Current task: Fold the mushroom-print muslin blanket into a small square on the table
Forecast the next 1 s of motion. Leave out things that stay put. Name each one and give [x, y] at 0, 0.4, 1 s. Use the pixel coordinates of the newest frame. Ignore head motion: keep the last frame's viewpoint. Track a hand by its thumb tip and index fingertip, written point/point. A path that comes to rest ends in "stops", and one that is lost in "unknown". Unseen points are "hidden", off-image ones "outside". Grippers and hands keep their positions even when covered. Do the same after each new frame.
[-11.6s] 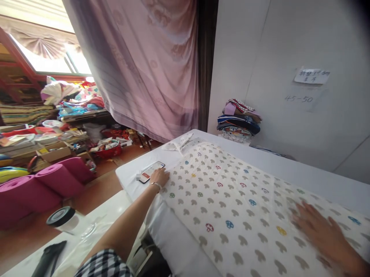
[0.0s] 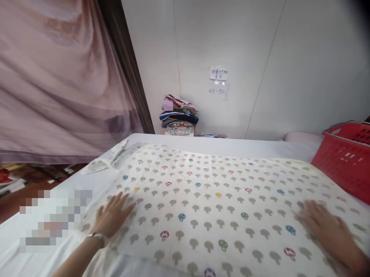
left hand: [135, 204]/[134, 193] [174, 184]/[171, 174] [170, 179]/[165, 170]

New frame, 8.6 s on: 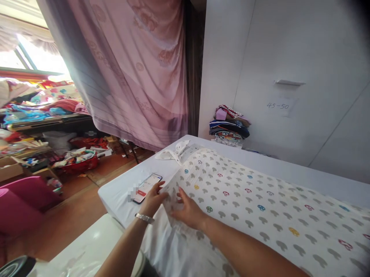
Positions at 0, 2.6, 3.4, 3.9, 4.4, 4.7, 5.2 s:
mushroom-print muslin blanket: [272, 215] outside outside outside outside outside outside
left hand: [167, 193]/[165, 183] outside outside outside outside outside/[313, 270] outside

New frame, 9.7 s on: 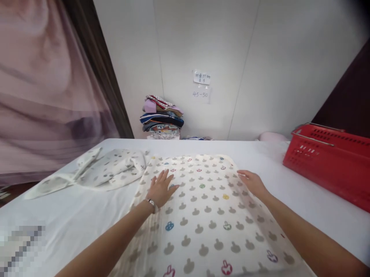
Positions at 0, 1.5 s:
right hand: [240, 175]/[237, 173] [226, 159]/[226, 158]

